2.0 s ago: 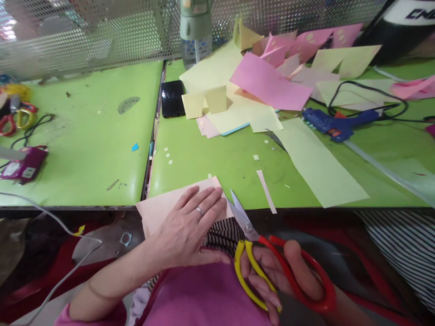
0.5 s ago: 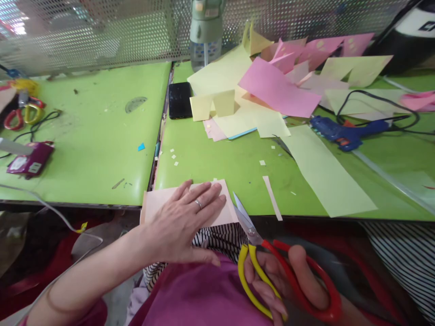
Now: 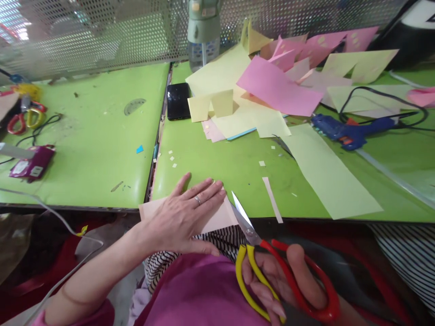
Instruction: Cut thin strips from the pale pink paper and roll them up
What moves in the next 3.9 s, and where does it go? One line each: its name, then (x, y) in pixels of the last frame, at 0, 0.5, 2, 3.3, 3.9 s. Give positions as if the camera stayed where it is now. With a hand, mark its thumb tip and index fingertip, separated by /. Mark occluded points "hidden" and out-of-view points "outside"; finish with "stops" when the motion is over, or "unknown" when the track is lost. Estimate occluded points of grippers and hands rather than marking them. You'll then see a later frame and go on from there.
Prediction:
scissors with red and yellow handles: (260, 247) (257, 244) (254, 241) (253, 237) (279, 231)
left hand: (221, 255)/(227, 192) (220, 263)/(226, 192) (220, 264)/(228, 199) (222, 272)/(228, 204) (221, 248)/(226, 190)
right hand: (290, 243)/(248, 280) (289, 241)/(247, 278) (285, 239)/(242, 274) (279, 229)/(238, 265) (319, 227)/(265, 259)

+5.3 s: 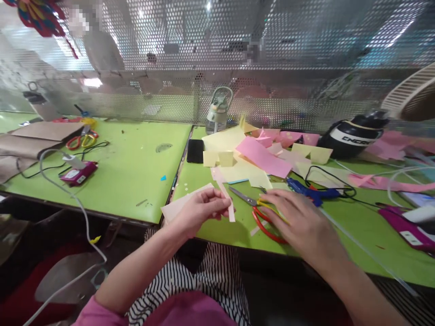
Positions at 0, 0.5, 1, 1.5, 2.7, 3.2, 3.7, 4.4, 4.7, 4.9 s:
thin pale pink paper strip: (228, 202) (224, 218) (226, 220) (229, 226) (230, 233) (228, 229) (228, 227) (229, 231) (227, 233) (228, 236)
left hand: (234, 198)/(227, 204) (228, 214)/(221, 221) (228, 223)/(226, 231) (230, 232)/(223, 243) (230, 237)/(227, 247) (220, 230)/(220, 236) (224, 224)/(224, 225) (222, 228)/(224, 236) (224, 234)/(225, 234) (223, 236)/(224, 239)
right hand: (263, 209)/(257, 200) (231, 225)/(227, 227) (223, 221)/(230, 227) (227, 222)/(229, 226) (229, 223)/(233, 229) (233, 223)/(237, 230) (234, 222)/(238, 230) (233, 226)/(237, 236) (231, 228)/(235, 237) (230, 232)/(231, 239)

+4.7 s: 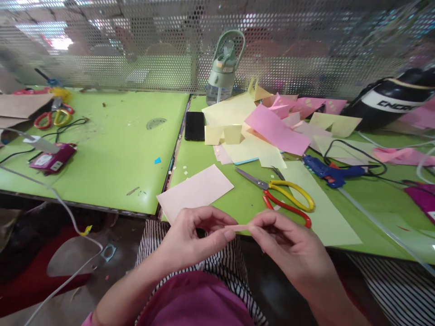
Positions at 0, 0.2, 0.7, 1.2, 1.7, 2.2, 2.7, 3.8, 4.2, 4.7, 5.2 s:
thin pale pink paper strip: (240, 227) (240, 229) (239, 221) (238, 224) (236, 224) (237, 222) (233, 221) (234, 221) (233, 227) (238, 242) (239, 238)
left hand: (237, 231)/(236, 228) (234, 231)/(236, 233) (236, 223)/(236, 229) (237, 229)/(235, 229) (233, 228)/(235, 229) (238, 226)/(235, 228) (236, 220)/(231, 223) (239, 228)/(234, 225) (236, 225)/(229, 228) (239, 242)/(234, 243) (238, 238)/(234, 239)
right hand: (246, 223)/(250, 233) (244, 227)/(244, 234) (242, 220)/(243, 227) (245, 225)/(239, 220) (247, 232)/(238, 222) (246, 222)/(243, 223) (242, 227)/(236, 219) (245, 231)/(230, 223) (247, 234)/(236, 216) (237, 241)/(233, 240) (243, 240)/(237, 222)

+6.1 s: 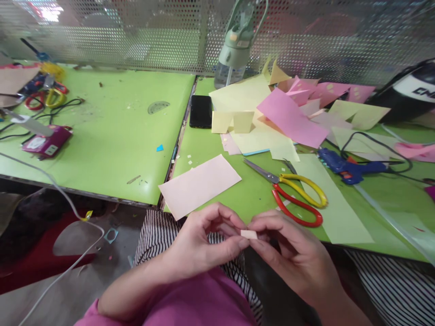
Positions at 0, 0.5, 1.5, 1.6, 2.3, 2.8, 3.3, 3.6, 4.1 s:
thin pale pink paper strip: (249, 235) (248, 233) (244, 226) (242, 222) (242, 224) (250, 221) (246, 219) (245, 223) (243, 222)
left hand: (249, 242)/(240, 228) (241, 238)/(243, 227) (244, 227)/(237, 233) (245, 219)/(236, 224) (243, 220)/(236, 225) (239, 212)/(236, 223) (249, 218)/(239, 223) (247, 225)/(240, 225) (245, 227)/(239, 227)
right hand: (250, 235)/(249, 232) (252, 233)/(253, 234) (246, 223)/(250, 233) (245, 214)/(246, 223) (244, 221)/(243, 226) (252, 217)/(251, 227) (255, 216)/(250, 216) (246, 220)/(248, 229) (245, 222)/(246, 227)

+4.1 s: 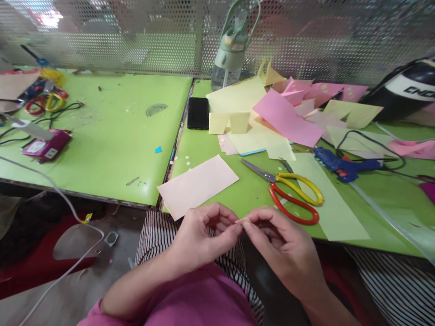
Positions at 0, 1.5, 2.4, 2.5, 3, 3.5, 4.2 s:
thin pale pink paper strip: (240, 221) (236, 217) (238, 234) (238, 233) (240, 224) stops
left hand: (242, 226)/(236, 226) (237, 219)/(238, 221) (244, 239)/(235, 237) (240, 237)/(237, 237) (234, 230)/(239, 229) (234, 230)/(236, 231) (233, 224)/(237, 212)
right hand: (242, 221)/(243, 225) (241, 226)/(229, 212) (241, 236)/(234, 230) (241, 233)/(234, 225) (239, 222)/(246, 229) (241, 226)/(245, 232) (243, 222)/(242, 224)

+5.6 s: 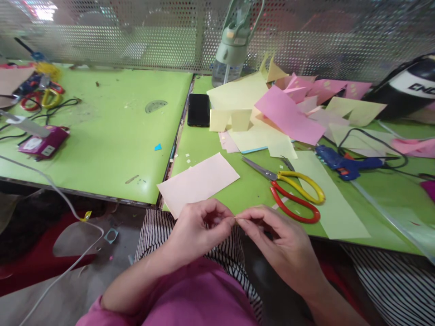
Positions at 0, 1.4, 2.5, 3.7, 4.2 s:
thin pale pink paper strip: (236, 219) (241, 223) (252, 223) (249, 207) (235, 181)
left hand: (235, 220)/(232, 224) (248, 222)/(240, 221) (255, 229)/(256, 224) (258, 205)/(244, 209) (235, 183)/(235, 186)
right hand: (240, 219)/(240, 223) (250, 223)/(243, 222) (261, 226)/(258, 227) (262, 199)/(257, 197) (286, 193)/(289, 183)

